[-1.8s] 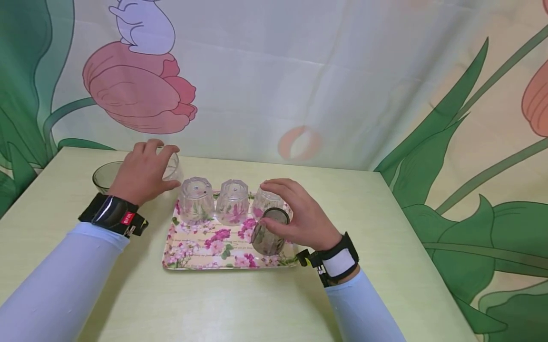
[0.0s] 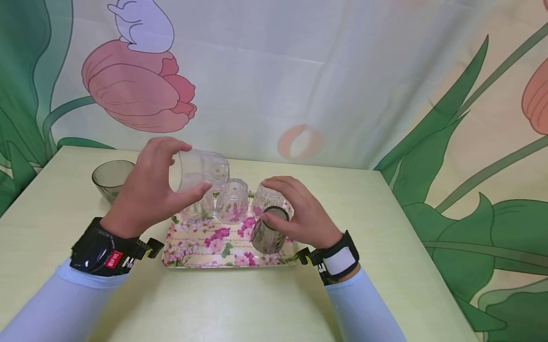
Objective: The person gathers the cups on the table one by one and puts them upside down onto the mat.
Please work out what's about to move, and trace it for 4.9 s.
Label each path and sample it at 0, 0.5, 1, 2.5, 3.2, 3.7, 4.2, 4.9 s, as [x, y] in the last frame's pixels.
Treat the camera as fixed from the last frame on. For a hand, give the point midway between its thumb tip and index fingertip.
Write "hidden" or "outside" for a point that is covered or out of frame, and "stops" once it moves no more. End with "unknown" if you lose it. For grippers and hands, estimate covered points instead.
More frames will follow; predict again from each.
clear faceted glass cup: [202, 171] [213, 183] [225, 193] [240, 208] stops
left hand: [200, 169] [210, 178] [221, 188] [235, 203] stops
right hand: [258, 197] [259, 196] [258, 198] [253, 204] stops

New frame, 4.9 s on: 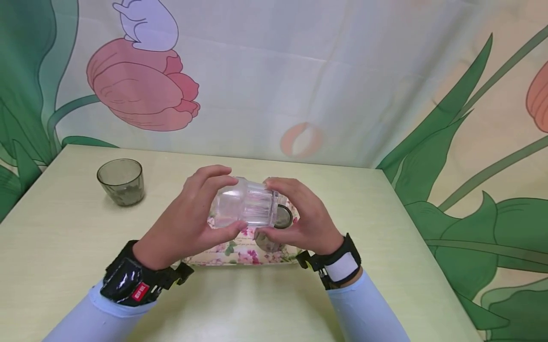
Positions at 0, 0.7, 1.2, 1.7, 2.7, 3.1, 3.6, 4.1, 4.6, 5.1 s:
clear faceted glass cup: [246, 204] [248, 202] [251, 203] [249, 207] [237, 218] [235, 221] [234, 226] stops
left hand: [239, 198] [235, 195] [229, 192] [224, 188] [219, 183] [219, 184] [220, 184] [220, 184] [223, 186] [224, 187]
right hand: [259, 203] [260, 201] [254, 200] [244, 200] [231, 209] [230, 211] [229, 216] [228, 220] [230, 217] [236, 202]

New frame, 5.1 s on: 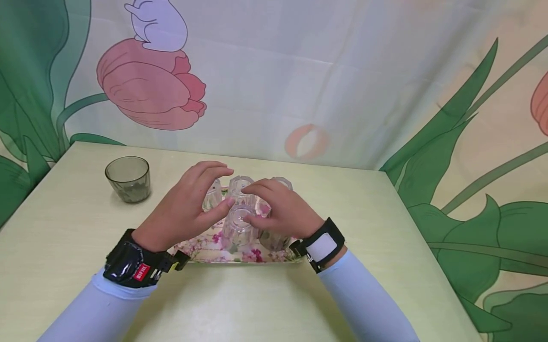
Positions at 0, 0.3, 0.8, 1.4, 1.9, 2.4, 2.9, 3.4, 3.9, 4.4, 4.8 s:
left hand: [231, 186] [232, 186] [234, 187] [236, 189] [237, 191] [238, 192] [237, 192] [226, 186] [207, 177] [183, 167] [168, 166]
right hand: [241, 201] [250, 195] [261, 190] [267, 189] [265, 190] [265, 190] [263, 191] [262, 192] [261, 194] stops

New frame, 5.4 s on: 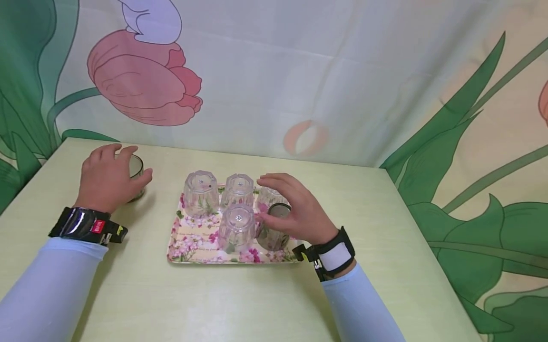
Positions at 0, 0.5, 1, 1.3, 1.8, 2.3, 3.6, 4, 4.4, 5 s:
smoky gray glass cup: [131, 174] [131, 174] [131, 174] [134, 173] [135, 176] [159, 168] [220, 184] [229, 189] [237, 196] [243, 203]
left hand: [152, 162] [154, 164] [154, 163] [151, 167] [149, 167] [161, 158] [205, 171] [216, 178] [228, 185] [237, 190]

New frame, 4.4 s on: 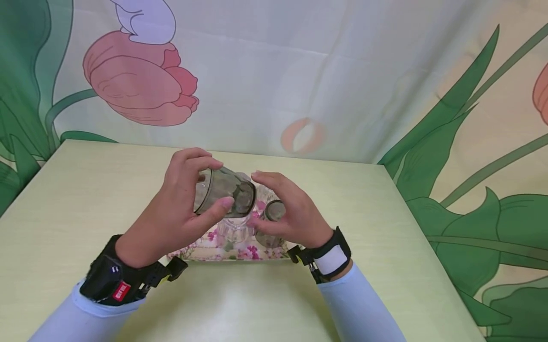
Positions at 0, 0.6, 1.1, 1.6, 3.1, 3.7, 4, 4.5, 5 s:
smoky gray glass cup: [226, 193] [233, 199] [233, 197] [234, 193] [203, 200] [197, 214] [196, 220] [194, 226] [194, 228]
left hand: [223, 183] [232, 188] [230, 189] [222, 184] [207, 176] [207, 176] [208, 176] stops
right hand: [248, 197] [244, 202] [244, 199] [246, 196] [205, 196] [195, 212] stops

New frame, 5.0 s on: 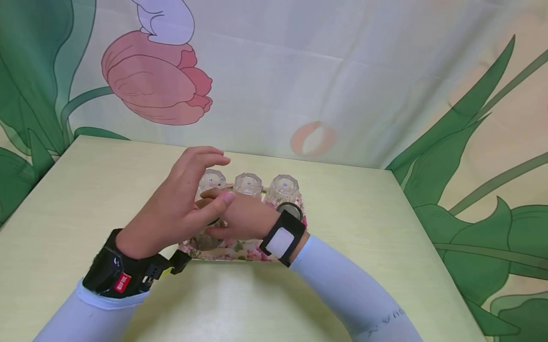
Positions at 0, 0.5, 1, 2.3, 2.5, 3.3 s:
left hand: [228, 179] [233, 181] [236, 182] [241, 187] unknown
right hand: [204, 214] [218, 203] [242, 188] [273, 187] stops

